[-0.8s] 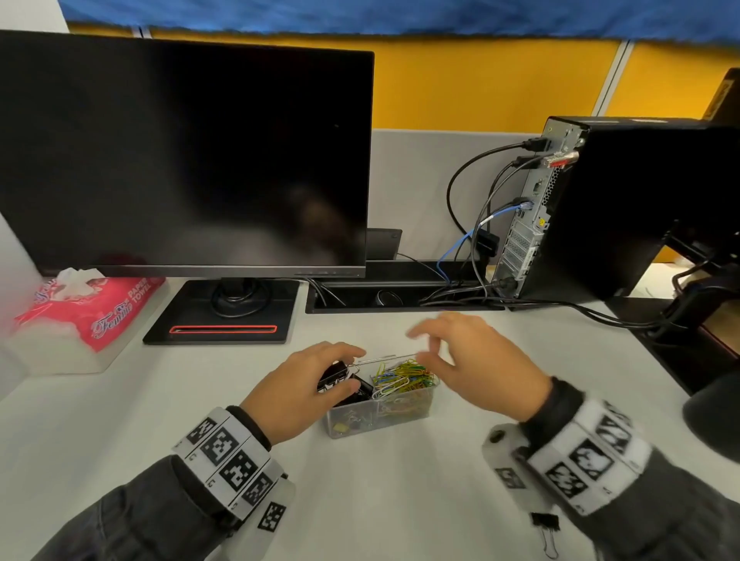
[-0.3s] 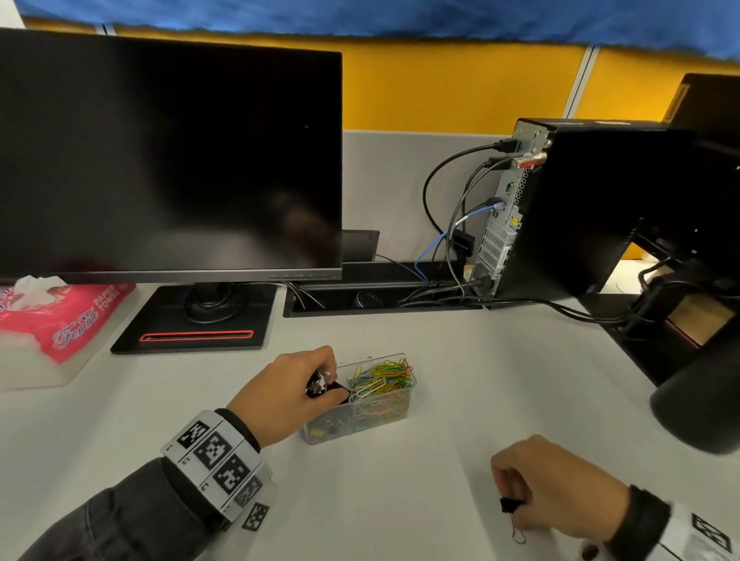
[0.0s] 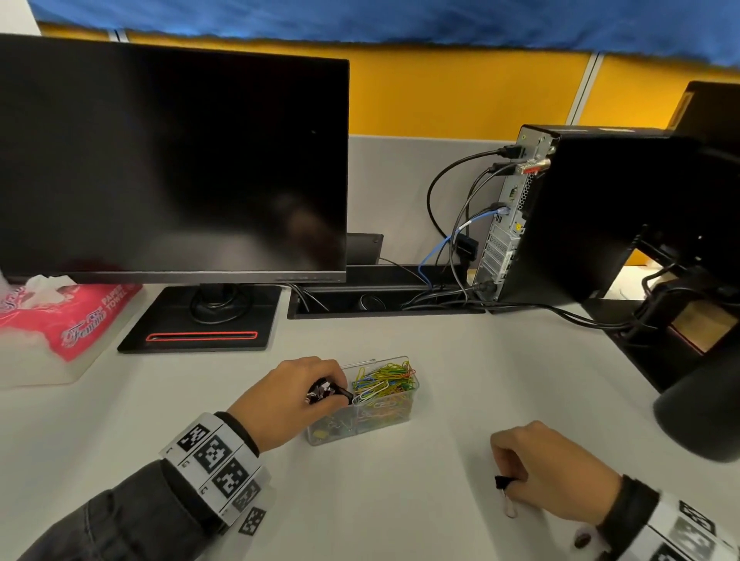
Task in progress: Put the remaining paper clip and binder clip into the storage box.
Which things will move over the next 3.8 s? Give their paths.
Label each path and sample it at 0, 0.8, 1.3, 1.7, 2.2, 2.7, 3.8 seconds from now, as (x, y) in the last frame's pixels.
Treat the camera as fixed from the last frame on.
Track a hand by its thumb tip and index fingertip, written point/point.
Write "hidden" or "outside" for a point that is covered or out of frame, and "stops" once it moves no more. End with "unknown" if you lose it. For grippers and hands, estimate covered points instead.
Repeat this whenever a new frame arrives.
black binder clip: (505, 486) (358, 359) hidden hidden hidden hidden hidden
left hand: (347, 396)/(349, 388) (343, 397)/(332, 387) (367, 417)/(356, 346) (361, 412)/(341, 368) (362, 412)/(354, 359) (368, 413)/(364, 342) (334, 397)/(329, 340)
right hand: (501, 487)/(508, 481) (361, 366)/(360, 349) (380, 326)/(368, 325) (446, 362)/(415, 348) (419, 410)/(399, 359) (412, 417)/(399, 364) (421, 423)/(408, 361)

